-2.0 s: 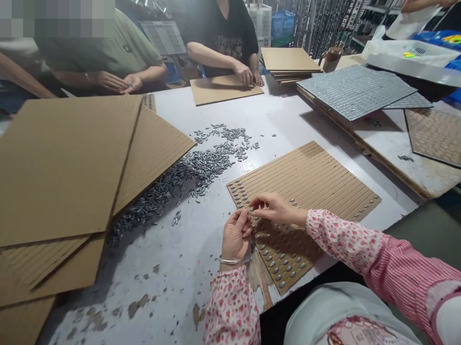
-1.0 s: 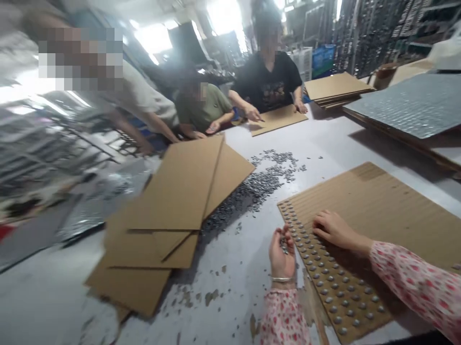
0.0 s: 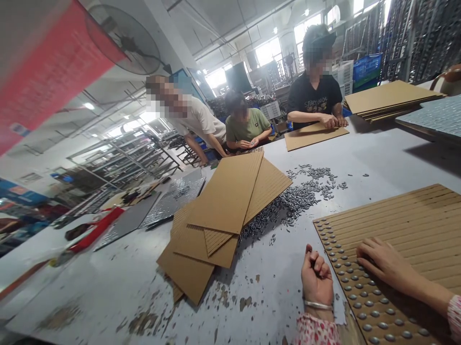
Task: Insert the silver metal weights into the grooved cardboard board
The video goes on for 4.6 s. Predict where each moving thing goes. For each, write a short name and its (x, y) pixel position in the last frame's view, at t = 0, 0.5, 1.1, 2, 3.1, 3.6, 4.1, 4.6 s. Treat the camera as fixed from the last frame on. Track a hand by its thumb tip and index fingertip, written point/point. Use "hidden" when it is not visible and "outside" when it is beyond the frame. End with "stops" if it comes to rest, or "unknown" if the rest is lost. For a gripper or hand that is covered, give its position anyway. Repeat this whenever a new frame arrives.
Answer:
handful of silver metal weights: (315, 265) (319, 267) (324, 269) hidden (302, 268) (308, 269) stops
left hand: (310, 251)/(310, 247) (311, 249)/(313, 248) (322, 251)/(323, 256) (342, 261)/(338, 265) (297, 254)/(295, 247) (302, 254)/(301, 248) stops
right hand: (357, 258)/(362, 262) (357, 258)/(362, 261) (358, 258)/(362, 261) (347, 261)/(347, 263) (360, 237)/(367, 243) stops

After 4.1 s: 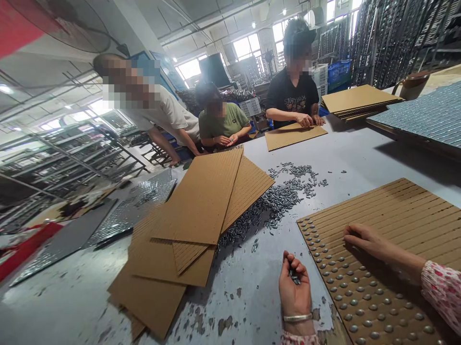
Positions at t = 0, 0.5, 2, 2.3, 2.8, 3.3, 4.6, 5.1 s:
handful of silver metal weights: (294, 275) (297, 275) (299, 277) (299, 269) (302, 268) (314, 269) (307, 267) (315, 268)
left hand: (288, 259)/(286, 254) (288, 256)/(288, 254) (290, 256)/(289, 254) (292, 252)/(291, 249) (297, 251)/(296, 247) (309, 250)/(308, 248) (304, 255)/(302, 241) (301, 248)/(313, 239)
right hand: (344, 236)/(350, 242) (344, 236)/(350, 242) (345, 236)/(349, 242) (353, 242)/(357, 245) (340, 247)/(342, 248) (337, 245)/(341, 245) (334, 241)/(339, 241) (318, 261)/(318, 258)

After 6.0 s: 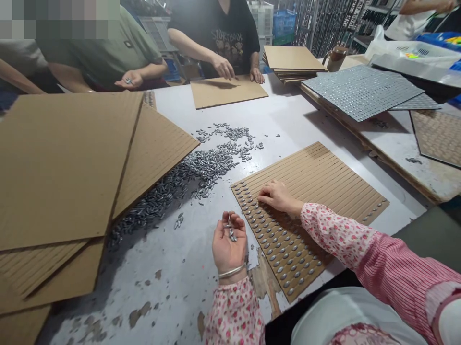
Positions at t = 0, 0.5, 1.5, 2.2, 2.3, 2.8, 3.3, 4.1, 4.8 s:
left hand: (223, 222)/(224, 215) (224, 218)/(235, 206) (214, 223)/(218, 216) (215, 223)/(226, 213) (216, 223)/(227, 213) (219, 222)/(226, 213) (222, 221)/(225, 216) (214, 226)/(224, 216) (221, 225)/(225, 221)
right hand: (258, 198)/(261, 198) (245, 214)/(245, 211) (259, 193)/(259, 194) (238, 240)/(238, 235) (236, 241)/(238, 237) (243, 208)/(242, 209) (254, 191)/(255, 192) (230, 243)/(232, 244) (261, 196)/(263, 192)

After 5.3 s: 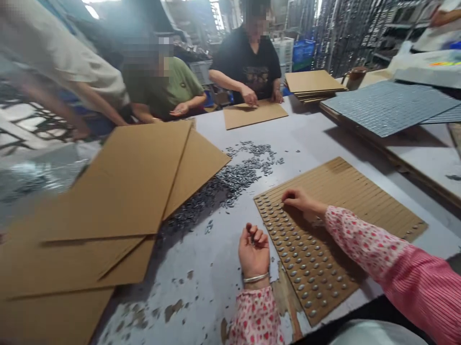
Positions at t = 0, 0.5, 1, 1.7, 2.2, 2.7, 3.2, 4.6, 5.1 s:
handful of silver metal weights: hidden hidden hidden hidden hidden hidden hidden (228, 186) (218, 189)
left hand: (249, 229)/(249, 225) (249, 228)/(249, 225) (246, 228)/(251, 222) (243, 229)/(250, 220) (245, 229)/(249, 222) (245, 229)/(250, 222) (240, 229)/(252, 218) (246, 191)/(236, 185) (220, 185)/(219, 184)
right hand: (286, 202)/(283, 202) (277, 201)/(274, 201) (276, 199)/(275, 200) (265, 218)/(264, 219) (274, 197)/(272, 198) (273, 196)/(274, 197) (256, 234)/(255, 232) (282, 187)/(284, 189) (283, 188)/(284, 190)

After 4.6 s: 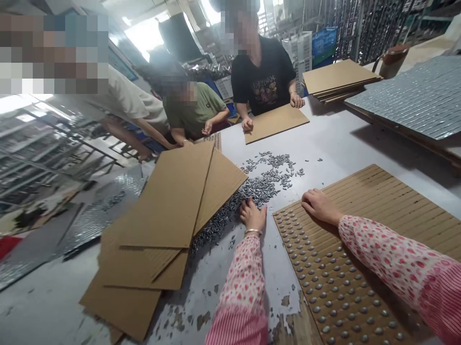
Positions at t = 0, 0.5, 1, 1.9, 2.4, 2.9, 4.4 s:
handful of silver metal weights: (249, 200) (239, 203) (235, 232) (254, 245) (266, 250) (281, 247) (273, 242)
left hand: (266, 206)/(256, 199) (241, 199)/(241, 197) (223, 223)/(226, 216) (247, 235)/(246, 233) (262, 235)/(264, 228) (284, 236)/(284, 233) (271, 227)/(270, 225)
right hand: (303, 202)/(305, 203) (304, 204)/(306, 205) (305, 204)/(306, 205) (306, 205)/(308, 204) (302, 206)/(303, 205) (286, 238)/(287, 233) (294, 203)/(292, 203)

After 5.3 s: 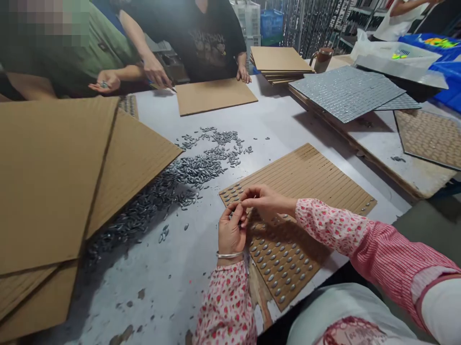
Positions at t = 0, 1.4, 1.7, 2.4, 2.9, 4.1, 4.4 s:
handful of silver metal weights: (236, 217) (240, 226) (242, 225) (242, 224) (236, 224) (246, 227) (235, 228)
single silver metal weight: hidden hidden hidden hidden hidden (253, 206) (263, 207)
left hand: (242, 206)/(239, 204) (237, 216)/(235, 211) (237, 216)/(236, 211) (234, 215)/(237, 206) (232, 216)/(232, 207) (243, 212)/(245, 209) (235, 216)/(232, 213)
right hand: (242, 204)/(242, 201) (266, 213)/(267, 214) (248, 215)/(247, 212) (247, 210)/(245, 210) (272, 210)/(268, 211) (256, 206)/(256, 207) (263, 204)/(266, 205)

